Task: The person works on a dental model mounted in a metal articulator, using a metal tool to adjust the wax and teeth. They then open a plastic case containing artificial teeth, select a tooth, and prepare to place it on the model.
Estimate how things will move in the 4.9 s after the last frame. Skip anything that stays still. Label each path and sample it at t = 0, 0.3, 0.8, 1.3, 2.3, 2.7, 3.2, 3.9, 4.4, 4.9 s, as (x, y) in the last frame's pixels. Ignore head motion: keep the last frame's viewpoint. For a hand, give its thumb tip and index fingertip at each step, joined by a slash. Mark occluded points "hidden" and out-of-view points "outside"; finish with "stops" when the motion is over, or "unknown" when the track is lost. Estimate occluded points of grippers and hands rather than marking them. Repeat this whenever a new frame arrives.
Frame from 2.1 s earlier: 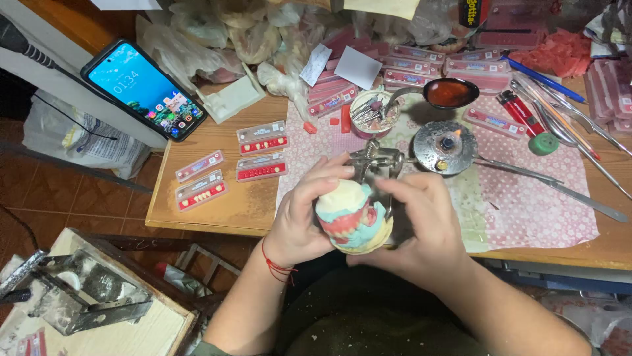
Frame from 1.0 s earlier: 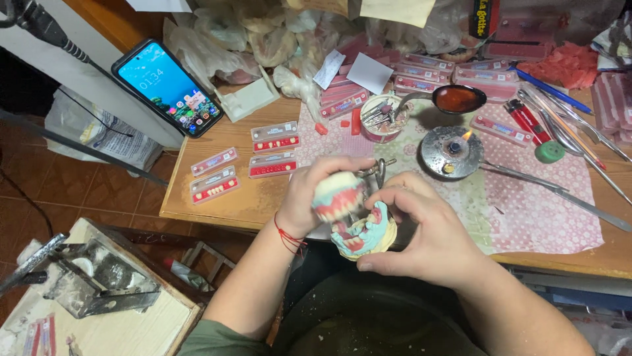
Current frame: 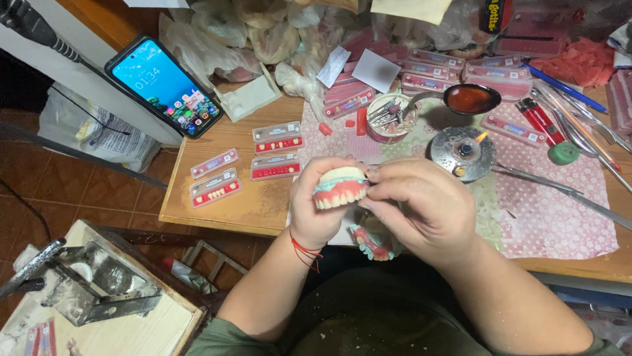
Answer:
dental model in metal articulator: (354, 203) (353, 202) (355, 201) (355, 200) (345, 192) (356, 196) (384, 200) (386, 198) (375, 197) (360, 198)
left hand: (362, 197)/(348, 164) (364, 201)/(350, 168) (361, 198)/(351, 166) (362, 195)/(351, 165) (337, 152)/(324, 135) (353, 162)/(339, 135) (357, 264)/(383, 160) (381, 224)/(383, 169) (376, 227)/(367, 167) (357, 234)/(352, 171)
right hand: (366, 201)/(372, 194) (366, 202)/(373, 192) (366, 198)/(372, 187) (365, 196)/(371, 187) (386, 258)/(400, 171) (367, 260)/(384, 188) (386, 229)/(427, 192) (456, 213)/(454, 205) outside (622, 195)/outside

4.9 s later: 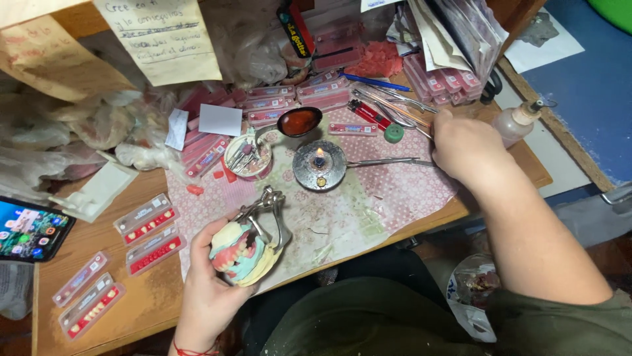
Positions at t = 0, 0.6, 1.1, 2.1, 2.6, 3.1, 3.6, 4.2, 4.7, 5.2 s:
dental model in metal articulator: (247, 243) (249, 242) (242, 243) (236, 249) stops
flat double-ended metal wax carver: (420, 129) (406, 172) (308, 210) (265, 197) (253, 174) (232, 171) (214, 177) (259, 187) (256, 200) (229, 175)
right hand: (442, 148)/(448, 134) (393, 172)/(393, 176) (266, 234)/(278, 223) (241, 233)/(248, 224) (234, 233)/(235, 225) (230, 230)/(229, 225) (217, 228)/(217, 219) (233, 238)/(236, 229) (227, 245)/(230, 240) (227, 237)/(224, 225)

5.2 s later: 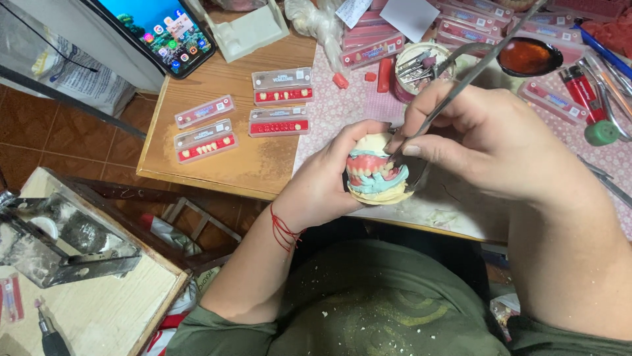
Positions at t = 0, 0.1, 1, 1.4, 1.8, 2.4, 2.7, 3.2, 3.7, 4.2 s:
dental model in metal articulator: (379, 166) (379, 166) (379, 166) (379, 166) (380, 165) (387, 165) (392, 167) stops
flat double-ended metal wax carver: (469, 77) (473, 77) (443, 214) (423, 216) (438, 217) (519, 215) (572, 219) (619, 229) (593, 226) (597, 236)
left hand: (387, 201)/(381, 129) (386, 201)/(381, 128) (384, 200)/(383, 130) (382, 198)/(381, 130) (386, 200)/(380, 129) (391, 198)/(383, 128) (404, 206)/(385, 128) (401, 205)/(388, 127) (402, 204)/(386, 126) (396, 207)/(379, 130)
right hand: (406, 149)/(409, 133) (411, 148)/(413, 134) (434, 190)/(433, 187) (418, 199)/(421, 197) (434, 199)/(436, 195) (429, 197)/(460, 185) (425, 200)/(467, 194) (431, 200)/(463, 198) (428, 199)/(463, 196) (420, 214)/(460, 216)

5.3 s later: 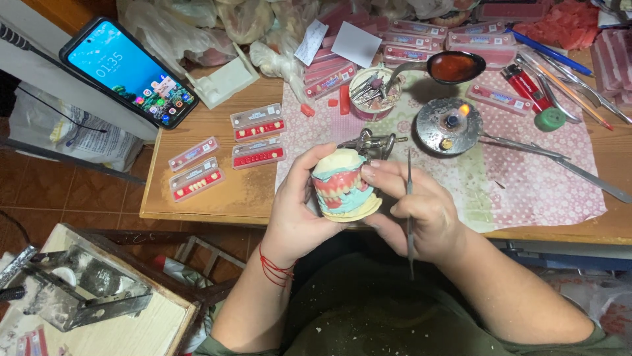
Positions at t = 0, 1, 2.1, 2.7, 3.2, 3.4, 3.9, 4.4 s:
dental model in metal articulator: (349, 180) (344, 180) (339, 174) (356, 181) (386, 177) stops
flat double-ended metal wax carver: (410, 213) (595, 117) (592, 124) stops
round-handled metal wax spatula: (524, 147) (524, 147) hidden (518, 134) (515, 130) (527, 119) (531, 88) (487, 146)
left hand: (361, 218)/(332, 148) (356, 225)/(320, 145) (310, 192)/(331, 148) (317, 171)/(366, 159) (349, 152)/(388, 152) (349, 153)/(399, 162) (353, 149)/(381, 145) (355, 150)/(377, 139)
right hand: (359, 217)/(388, 208) (619, 149)/(619, 134) (533, 164)/(522, 149) (535, 126)/(510, 126) (539, 122)/(518, 124) (550, 109)/(530, 113) (540, 75)/(529, 79) (514, 136)/(496, 137)

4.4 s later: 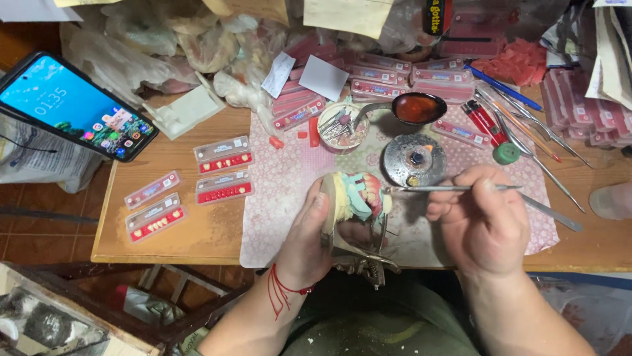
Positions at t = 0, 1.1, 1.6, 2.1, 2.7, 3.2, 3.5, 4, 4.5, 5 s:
round-handled metal wax spatula: (456, 188) (486, 160) (490, 165) (491, 166) (456, 199) (454, 207) (456, 209) (458, 211) (459, 220) (458, 233)
right hand: (481, 183)/(464, 182) (503, 152)/(482, 154) (510, 156)/(490, 159) (512, 157)/(491, 159) (477, 203)/(456, 197) (469, 215)/(451, 206) (473, 217)/(454, 208) (474, 219)/(455, 210) (474, 232)/(453, 222) (473, 246)/(449, 235)

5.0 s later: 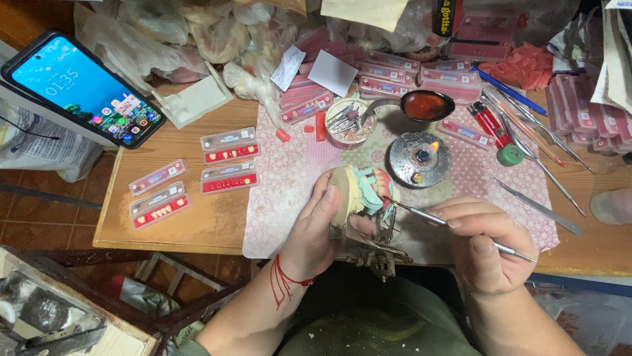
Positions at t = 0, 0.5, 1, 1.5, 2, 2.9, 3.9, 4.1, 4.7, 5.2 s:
round-handled metal wax spatula: (462, 229) (464, 221) (501, 136) (476, 188) (455, 194) (458, 197) (461, 198) (462, 202) (461, 201) (519, 165)
right hand: (478, 239)/(454, 229) (476, 228)/(455, 219) (516, 129)/(490, 126) (501, 184)/(473, 182) (478, 196)/(456, 187) (478, 199)/(457, 189) (480, 200)/(460, 192) (483, 203)/(463, 195) (481, 204)/(462, 193) (543, 165)/(519, 158)

